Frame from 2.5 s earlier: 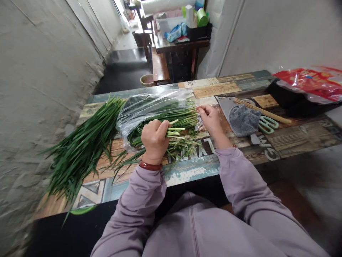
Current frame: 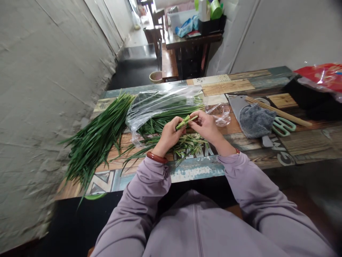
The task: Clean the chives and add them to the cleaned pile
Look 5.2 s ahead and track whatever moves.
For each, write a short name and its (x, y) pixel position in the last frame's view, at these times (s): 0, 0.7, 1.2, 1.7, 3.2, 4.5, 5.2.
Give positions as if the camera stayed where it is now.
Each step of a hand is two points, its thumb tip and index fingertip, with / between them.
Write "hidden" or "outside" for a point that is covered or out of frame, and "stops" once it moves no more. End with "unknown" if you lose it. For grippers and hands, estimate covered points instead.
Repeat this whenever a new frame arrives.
large bunch of chives: (180, 125) (184, 131) (183, 128) (177, 123) (181, 124) stops
right hand: (188, 122)/(189, 119) (190, 129)/(188, 128) (188, 125)/(188, 126) (196, 117)/(196, 115) (191, 122)/(189, 121) (198, 113)/(194, 115) (201, 110)/(201, 115)

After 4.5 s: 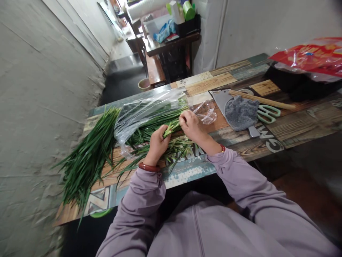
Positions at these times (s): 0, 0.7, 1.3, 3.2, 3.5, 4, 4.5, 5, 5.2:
large bunch of chives: (169, 131) (162, 133) (157, 134) (92, 168) (34, 218) (43, 222) (33, 238) outside (74, 248)
left hand: (170, 132)/(170, 134) (169, 131)/(169, 134) (167, 134)/(168, 135) (121, 148)/(119, 136) (14, 196)/(51, 179) outside outside (43, 200)/(60, 207) (84, 198)/(98, 186)
right hand: (182, 116)/(179, 119) (182, 114)/(184, 118) (179, 121)/(178, 121) (127, 150)/(119, 144) (110, 174)/(81, 160) (124, 158)/(119, 155) (160, 148)/(148, 136) (114, 211)/(105, 182) (134, 191)/(137, 186)

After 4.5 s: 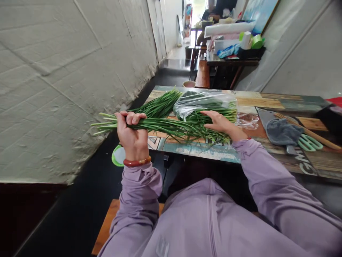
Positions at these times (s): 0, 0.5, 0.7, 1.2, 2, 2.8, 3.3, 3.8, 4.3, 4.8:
large bunch of chives: (151, 125) (185, 125) (193, 129) (191, 127) (155, 93) (154, 104) (168, 99) hidden hidden hidden
pile of chive scraps: (215, 136) (215, 136) (215, 136) (215, 136) (215, 136) (215, 136) (215, 136) (215, 129) (220, 123) (220, 123)
left hand: (116, 112)/(126, 116) (175, 105)/(178, 113) (193, 114)/(191, 116) (184, 100)/(183, 112) (174, 87)/(175, 84) (172, 105)/(165, 94) (196, 108)/(196, 98) (209, 132)/(214, 128) (216, 117)/(216, 114) (208, 114)/(210, 112)
right hand: (205, 126)/(201, 113) (187, 137)/(184, 120) (193, 137)/(192, 136) (197, 144)/(195, 141) (220, 132)/(219, 132) (218, 132)/(218, 131) (219, 130)/(217, 129) (222, 125)/(217, 125) (233, 107)/(229, 107) (248, 102)/(243, 101)

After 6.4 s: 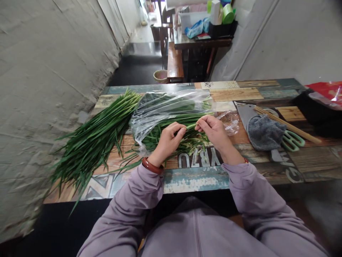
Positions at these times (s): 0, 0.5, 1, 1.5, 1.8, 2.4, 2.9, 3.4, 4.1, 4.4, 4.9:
right hand: (198, 120)/(197, 125) (191, 128)/(193, 122) (192, 132)/(191, 122) (195, 133)/(190, 123) (213, 117)/(211, 114) (192, 129)/(191, 130) (198, 121)/(197, 124) (201, 126)/(200, 127) (187, 131)/(188, 129) (198, 120)/(199, 119) (192, 126)/(190, 125)

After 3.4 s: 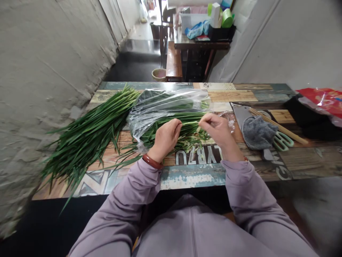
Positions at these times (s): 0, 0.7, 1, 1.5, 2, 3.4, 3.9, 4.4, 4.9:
small bunch of chives: (184, 124) (185, 125) (185, 124) (186, 127) (176, 121) (185, 126) (186, 128) (184, 128) (181, 128)
left hand: (181, 126)/(182, 128) (183, 127)/(183, 129) (181, 127)/(182, 129) (186, 131)/(185, 131) (177, 123)/(177, 127) (185, 129)/(180, 135) (187, 130)/(184, 135) (185, 130)/(180, 135) (183, 130)/(183, 131)
right hand: (199, 123)/(199, 125) (185, 128)/(187, 127) (197, 118)/(197, 118) (191, 124)/(188, 123) (216, 108)/(212, 109) (192, 125)/(196, 118) (189, 129)/(194, 114) (205, 122)/(206, 110) (208, 117)/(206, 118)

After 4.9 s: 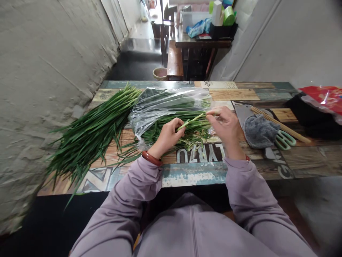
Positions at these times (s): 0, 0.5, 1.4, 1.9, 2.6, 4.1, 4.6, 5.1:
small bunch of chives: (182, 126) (183, 125) (181, 123) (183, 124) (183, 123) (179, 124) (172, 118) (186, 127)
left hand: (185, 128)/(184, 129) (186, 126)/(182, 134) (182, 124)/(181, 125) (186, 128)/(185, 128) (183, 127)/(183, 130) (183, 124)/(182, 127) (178, 117)/(180, 120) (191, 127)/(191, 132)
right hand: (209, 115)/(208, 116) (197, 123)/(195, 122) (200, 125)/(199, 125) (188, 126)/(188, 127) (205, 114)/(203, 112) (209, 119)/(207, 120) (209, 115)/(208, 119) (200, 117)/(204, 125)

